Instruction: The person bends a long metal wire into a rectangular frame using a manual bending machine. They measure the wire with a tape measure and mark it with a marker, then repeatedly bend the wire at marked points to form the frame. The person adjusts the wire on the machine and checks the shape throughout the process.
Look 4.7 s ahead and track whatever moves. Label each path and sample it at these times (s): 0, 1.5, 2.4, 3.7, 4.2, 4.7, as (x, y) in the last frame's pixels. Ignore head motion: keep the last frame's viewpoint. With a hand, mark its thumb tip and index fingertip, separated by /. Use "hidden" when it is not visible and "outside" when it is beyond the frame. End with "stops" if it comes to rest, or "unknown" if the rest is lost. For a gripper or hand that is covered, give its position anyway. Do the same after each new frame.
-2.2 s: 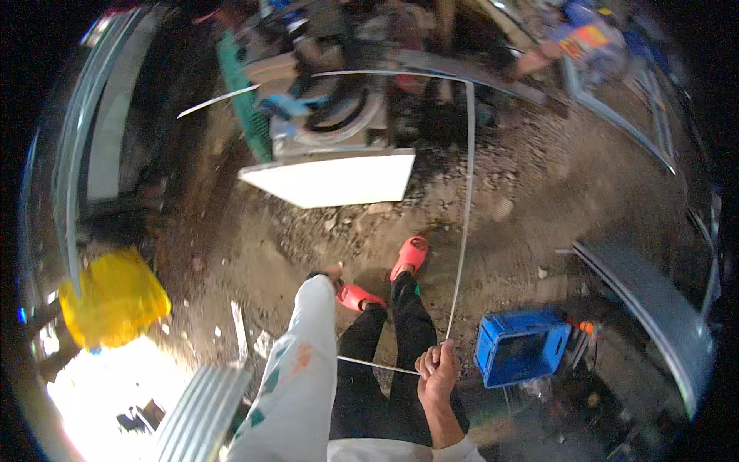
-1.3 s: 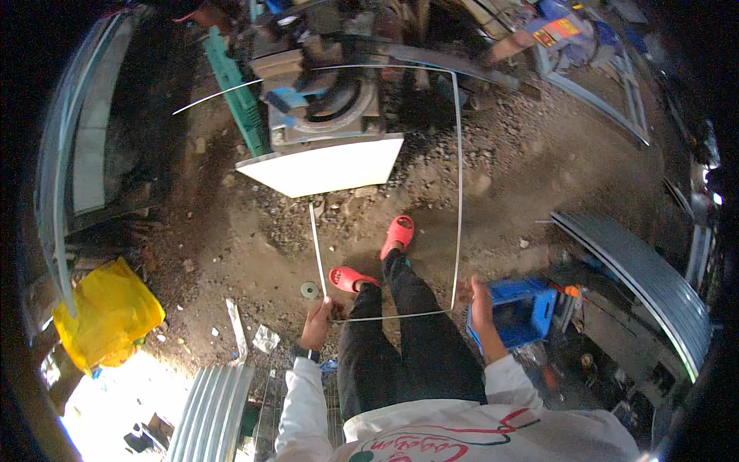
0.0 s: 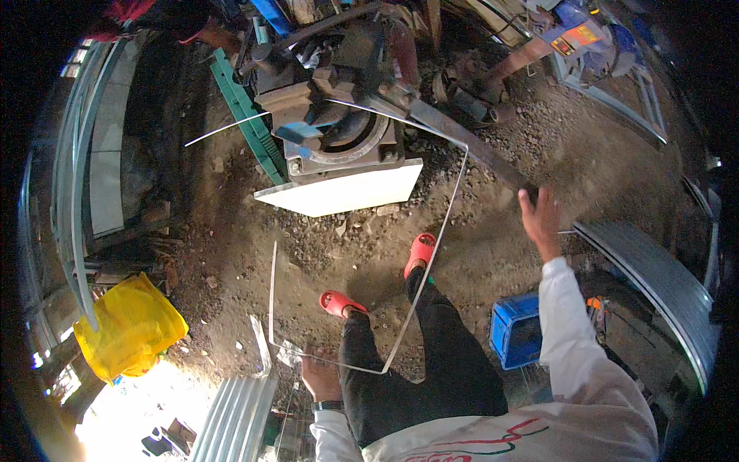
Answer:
bent metal wire frame: (432, 260) (276, 259) (283, 265) (274, 255) (276, 258) (276, 271)
long flat steel bending lever: (468, 141) (402, 240) (409, 245) (399, 251) (428, 247) (398, 233)
left hand: (301, 355)/(310, 341) (173, 238)/(181, 243) (179, 232)/(187, 236) (167, 208)/(174, 209) (173, 219)/(184, 218) (181, 268)/(194, 268)
right hand: (520, 195)/(542, 186) (382, 322)/(418, 320) (394, 326)/(413, 321) (370, 333)/(396, 329) (406, 332)/(427, 327) (435, 213)/(441, 213)

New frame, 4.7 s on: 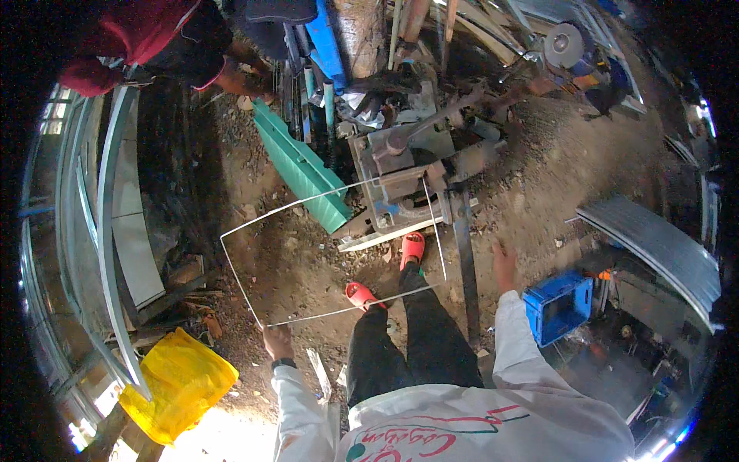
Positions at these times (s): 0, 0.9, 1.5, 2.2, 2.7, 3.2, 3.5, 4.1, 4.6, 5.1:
bent metal wire frame: (356, 307) (358, 316) (356, 318) (357, 316) (355, 314) (356, 318) (361, 317) (345, 326) (348, 329) (348, 339)
long flat steel bending lever: (466, 260) (523, 170) (516, 137) stops
round steel clamp handle: (439, 118) (439, 118) (441, 124) (444, 120) (436, 178) stops
left hand: (261, 323)/(270, 319) (334, 314)/(341, 306) (331, 317)/(336, 308) (334, 317)/(338, 308) (332, 312)/(337, 308) (332, 316)/(338, 311) (334, 314)/(339, 309) (302, 323)/(313, 323) (322, 323)/(348, 331) (257, 349)/(278, 346)
right hand: (495, 242)/(496, 239) (499, 148)/(504, 158) (493, 121)/(497, 127) (492, 96)/(491, 121) (426, 85)/(422, 82) (395, 72)/(390, 83) (392, 81)/(396, 82) (386, 82)/(394, 79) (463, 238)/(453, 253) (454, 262)/(449, 281)

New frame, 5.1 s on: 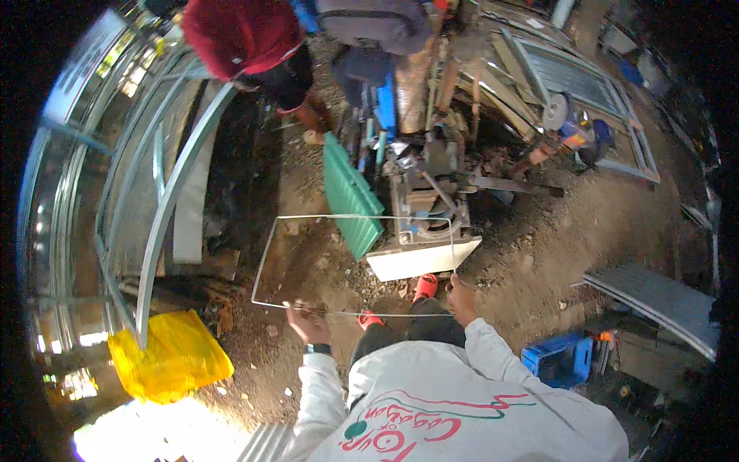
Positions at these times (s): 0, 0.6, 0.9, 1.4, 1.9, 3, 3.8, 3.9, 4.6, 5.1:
bent metal wire frame: (358, 313) (343, 348) (347, 357) (407, 391) (430, 409) outside outside outside outside (535, 428)
left hand: (282, 302)/(299, 305) (234, 339)/(246, 348) (230, 324)/(244, 332) (269, 281)/(280, 293) (357, 344)/(366, 341) (429, 405)/(422, 406) (429, 371)/(410, 388) (425, 373)/(408, 389) outside/(445, 453) (507, 342)/(511, 333)
right hand: (453, 272)/(448, 287) (471, 263)/(462, 282) (504, 296)/(489, 311) (558, 373)/(542, 374) (507, 433)/(507, 426) outside outside outside outside outside

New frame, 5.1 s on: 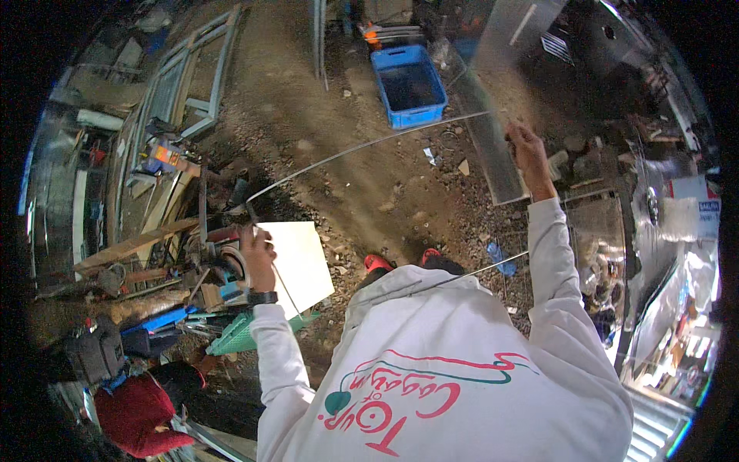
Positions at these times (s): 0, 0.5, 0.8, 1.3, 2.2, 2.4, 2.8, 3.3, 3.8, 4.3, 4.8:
bent metal wire frame: (369, 144) (439, 235) (430, 265) (426, 230) (428, 250) (419, 236) (449, 218) (452, 251) (397, 163) (462, 141) (577, 263)
left hand: (257, 233)/(257, 226) (359, 287)/(354, 283) (354, 265)/(343, 259) (335, 242)/(315, 244) (333, 261)/(309, 258) (313, 232)/(285, 226) (377, 214)/(350, 215) (388, 244)/(368, 243) (417, 186)/(388, 150) (241, 115)/(250, 114) (422, 6)/(369, 28)
right hand: (511, 127)/(509, 137) (520, 254)/(522, 245) (520, 278)/(516, 274) (511, 224)/(515, 234) (530, 214)/(535, 227) (552, 209)/(551, 225) (566, 196)/(570, 208) (563, 265)/(563, 261) (460, 219)/(461, 201) (501, 187)/(514, 154) (546, 203)/(530, 188)

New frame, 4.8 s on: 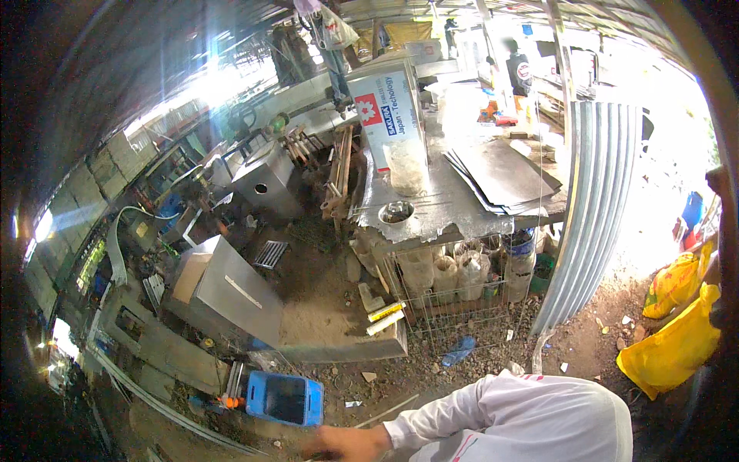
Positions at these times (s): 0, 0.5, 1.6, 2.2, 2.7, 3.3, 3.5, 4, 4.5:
bent metal wire frame: (387, 411) (328, 436) (436, 261) (427, 265) (425, 253) (431, 243) (441, 242) (423, 276) (449, 243)
left hand: outside (201, 437)/(223, 448) (514, 324)/(505, 325) (490, 337)/(492, 337) (514, 240)/(512, 240) (518, 229)/(510, 231) (519, 227)/(520, 220) (461, 216)/(454, 201) unknown
right hand: outside/(308, 461) (317, 389)/(320, 384) (516, 259)/(514, 263) (513, 267)/(511, 279) (515, 254)/(518, 262) (522, 246)/(523, 254) (522, 251)/(525, 260) (516, 255)/(517, 263) (527, 254)/(525, 260)

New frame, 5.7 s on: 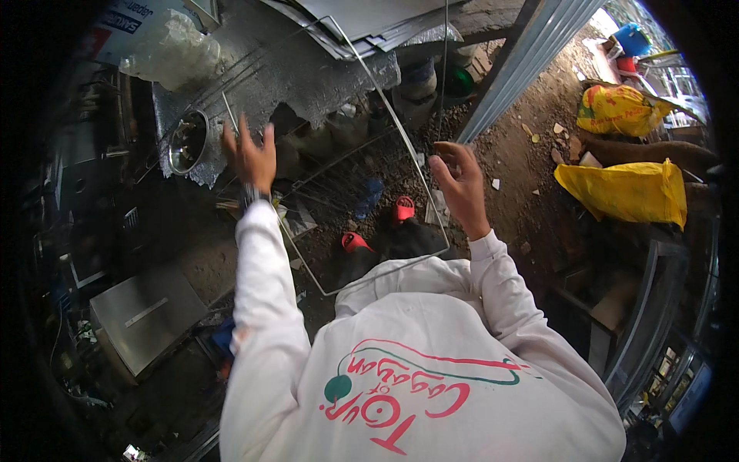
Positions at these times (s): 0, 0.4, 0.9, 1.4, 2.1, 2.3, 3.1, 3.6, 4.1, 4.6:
bent metal wire frame: (283, 225) (339, 159) (348, 219) (266, 374) (230, 399) (226, 401) (236, 376) (262, 389) (310, 398) (278, 446)
left hand: (272, 129)/(242, 114) (265, 198)/(296, 175) (338, 243)/(318, 216) (267, 452)/(271, 445) (279, 449)/(280, 442) (279, 451)/(281, 447) (299, 438)/(303, 435) (304, 459)/(294, 447) (305, 446)/(303, 437) outside
right hand: (435, 160)/(436, 148) (405, 120)/(379, 130) (338, 212)/(322, 218) (344, 216)/(346, 194) (236, 319)/(223, 304) (228, 313)/(214, 300) (252, 251)/(246, 240) (299, 254)/(299, 251) (298, 333)/(292, 335) (297, 416)/(295, 412)

